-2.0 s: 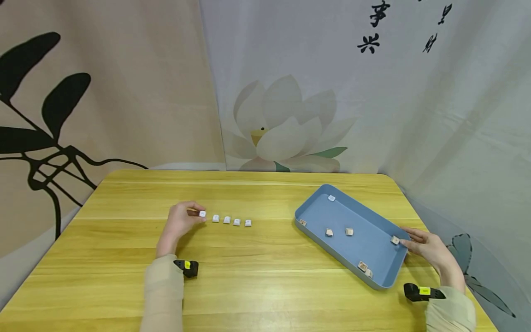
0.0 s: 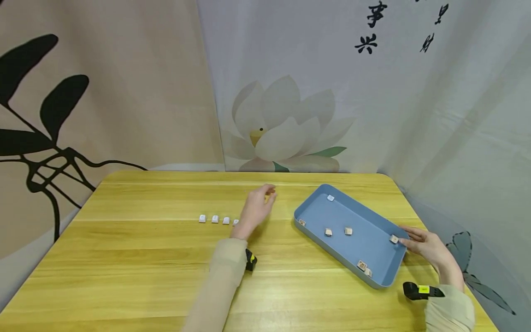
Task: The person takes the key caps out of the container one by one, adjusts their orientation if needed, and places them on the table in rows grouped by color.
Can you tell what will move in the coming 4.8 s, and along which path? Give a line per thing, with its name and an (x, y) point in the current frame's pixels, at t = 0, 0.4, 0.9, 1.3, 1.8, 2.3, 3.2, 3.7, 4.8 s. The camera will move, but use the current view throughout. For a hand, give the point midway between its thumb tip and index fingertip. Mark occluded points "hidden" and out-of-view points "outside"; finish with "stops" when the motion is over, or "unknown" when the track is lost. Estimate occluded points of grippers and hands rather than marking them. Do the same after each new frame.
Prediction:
white key cap: (330, 197) (330, 197) (330, 197) (330, 201) (330, 207) (329, 212) (312, 213) (286, 208) (203, 205)
left hand: (271, 190) (317, 199) (326, 199) (329, 203) (326, 210) (327, 213) (312, 215) (287, 209) (201, 206)

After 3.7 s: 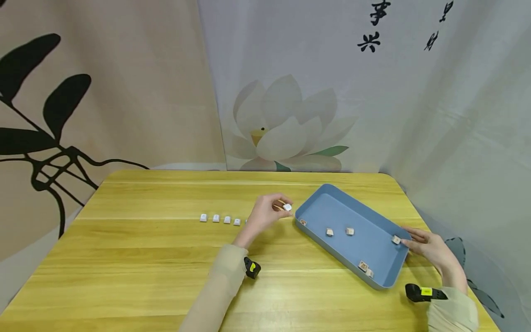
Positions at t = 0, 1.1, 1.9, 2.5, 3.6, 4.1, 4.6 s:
white key cap: (287, 207) (204, 205) (193, 217) stops
left hand: (288, 209) (202, 205) (191, 218) (189, 212) (305, 208) (327, 226) (327, 234)

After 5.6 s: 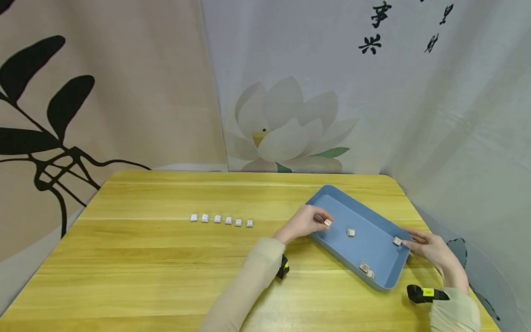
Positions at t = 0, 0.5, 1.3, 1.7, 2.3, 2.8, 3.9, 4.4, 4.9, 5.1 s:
pale pink key cap: (328, 222) (306, 217) (252, 229) (248, 232) (250, 234) hidden (249, 235) stops
left hand: (326, 225) (307, 219) (250, 231) (245, 235) (246, 237) (271, 221) (305, 222) stops

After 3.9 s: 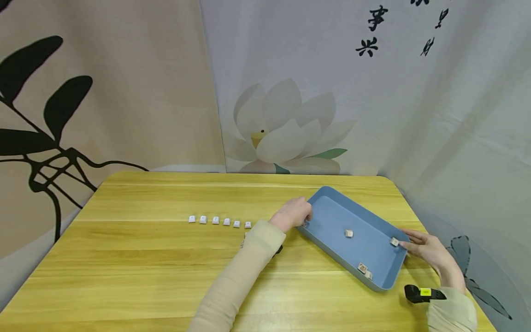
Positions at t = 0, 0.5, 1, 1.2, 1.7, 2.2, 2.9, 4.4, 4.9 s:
pale pink key cap: hidden (308, 224) (310, 218) (307, 218) (301, 216) (294, 218) (252, 225) (236, 235) (235, 236)
left hand: (303, 223) (307, 224) (308, 218) (307, 221) (300, 219) (292, 221) (251, 226) (233, 237) (235, 232)

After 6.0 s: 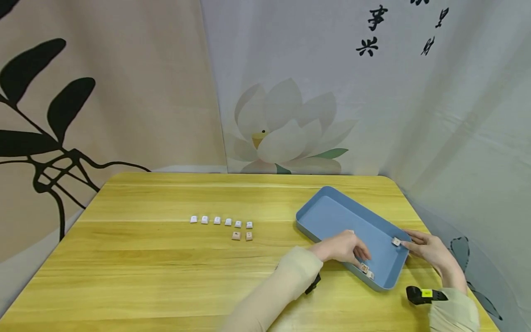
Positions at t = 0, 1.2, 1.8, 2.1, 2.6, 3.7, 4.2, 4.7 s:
pale pink key cap: (364, 268) (358, 244) (336, 236) (325, 236) (291, 235) (225, 231) stops
left hand: (361, 263) (354, 247) (333, 239) (323, 239) (289, 238) (223, 232) (222, 235) (220, 229)

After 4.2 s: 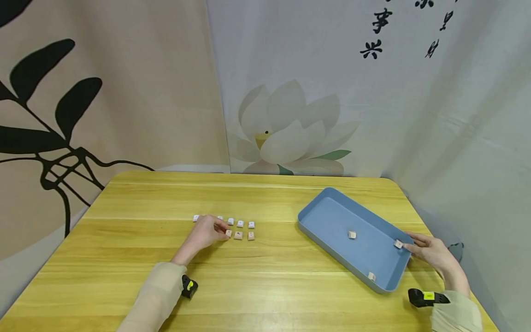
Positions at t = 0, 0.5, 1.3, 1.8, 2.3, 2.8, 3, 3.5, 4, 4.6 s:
pale pink key cap: (353, 235) (353, 235) (353, 235) (353, 236) (351, 237) (344, 230) (337, 228) (319, 230) (294, 231) (244, 227)
left hand: (224, 235) (223, 229) (335, 230) (352, 237) (350, 237) (343, 231) (335, 229) (317, 232) (293, 232) (241, 227)

